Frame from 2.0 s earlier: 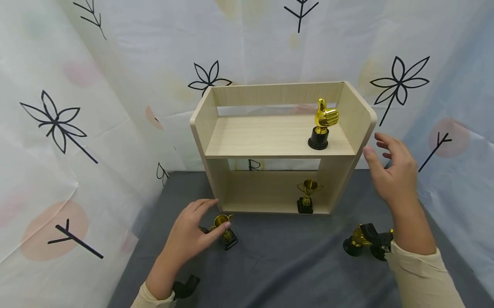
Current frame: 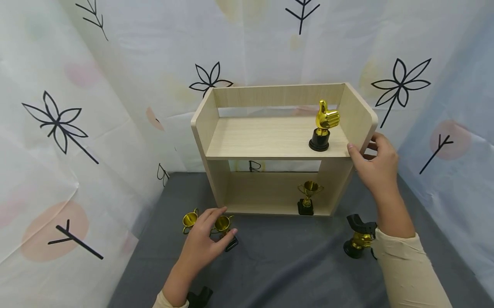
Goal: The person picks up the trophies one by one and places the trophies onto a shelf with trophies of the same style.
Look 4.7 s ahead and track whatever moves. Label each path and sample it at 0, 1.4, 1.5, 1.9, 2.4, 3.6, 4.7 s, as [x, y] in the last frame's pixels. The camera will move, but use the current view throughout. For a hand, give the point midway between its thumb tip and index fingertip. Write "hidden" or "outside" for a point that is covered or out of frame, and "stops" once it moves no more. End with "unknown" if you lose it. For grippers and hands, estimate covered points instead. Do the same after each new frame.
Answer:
gold cup trophy with black base: [226, 232] [226, 232] [226, 232] [226, 232] [226, 231] [237, 229] [249, 225]
left hand: [230, 222] [231, 222] [230, 222] [227, 223] [227, 225] [238, 223] [251, 219]

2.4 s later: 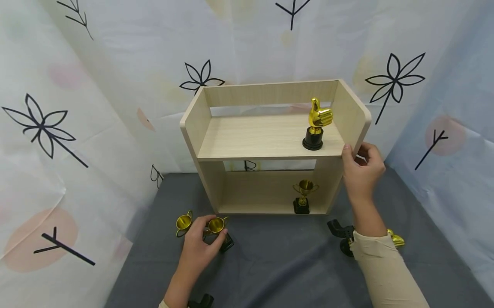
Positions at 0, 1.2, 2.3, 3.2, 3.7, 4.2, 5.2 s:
gold cup trophy with black base: [220, 233] [230, 231] [243, 227] [249, 221] [253, 218] [258, 213] [262, 209]
left hand: [221, 227] [232, 224] [245, 220] [252, 214] [257, 211] [262, 207] [266, 203]

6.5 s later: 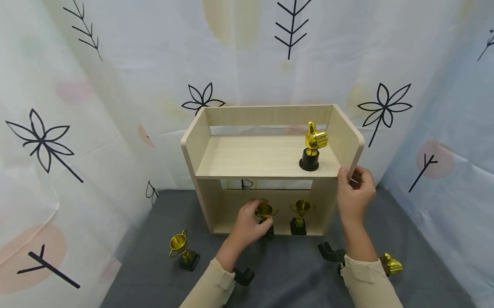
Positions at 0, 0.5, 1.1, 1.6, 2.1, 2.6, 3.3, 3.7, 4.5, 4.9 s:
left hand: [270, 211] [272, 208] [274, 205] [276, 205] [275, 204] [276, 204] [267, 206] [261, 211] [252, 219] [246, 222]

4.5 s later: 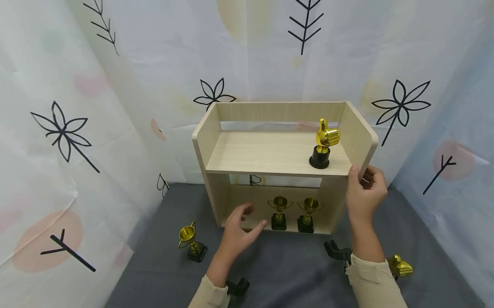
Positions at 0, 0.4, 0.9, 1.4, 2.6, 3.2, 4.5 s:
left hand: [260, 215] [254, 217] [243, 221] [233, 222] [211, 222] [202, 223] [190, 228]

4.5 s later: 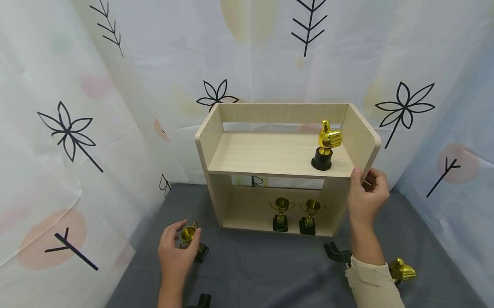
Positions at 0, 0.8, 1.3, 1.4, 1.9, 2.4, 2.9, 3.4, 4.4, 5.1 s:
gold cup trophy with black base: [194, 243] [194, 242] [196, 243] [197, 243] [198, 243] [206, 243] [212, 243] [216, 243] [220, 243] [221, 243]
left hand: [191, 228] [191, 229] [194, 230] [194, 231] [198, 232] [205, 232] [212, 232] [218, 232] stops

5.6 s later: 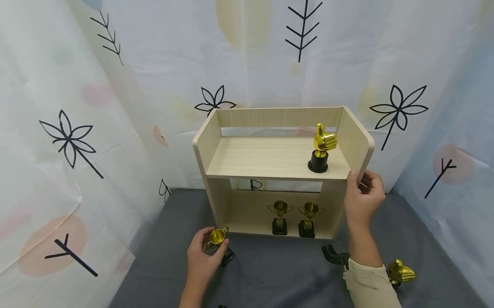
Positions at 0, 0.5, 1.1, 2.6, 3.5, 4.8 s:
gold cup trophy with black base: [222, 246] [223, 246] [224, 244] [232, 236] [239, 230] [243, 225]
left hand: [219, 236] [221, 237] [223, 235] [231, 227] [239, 220] [244, 215]

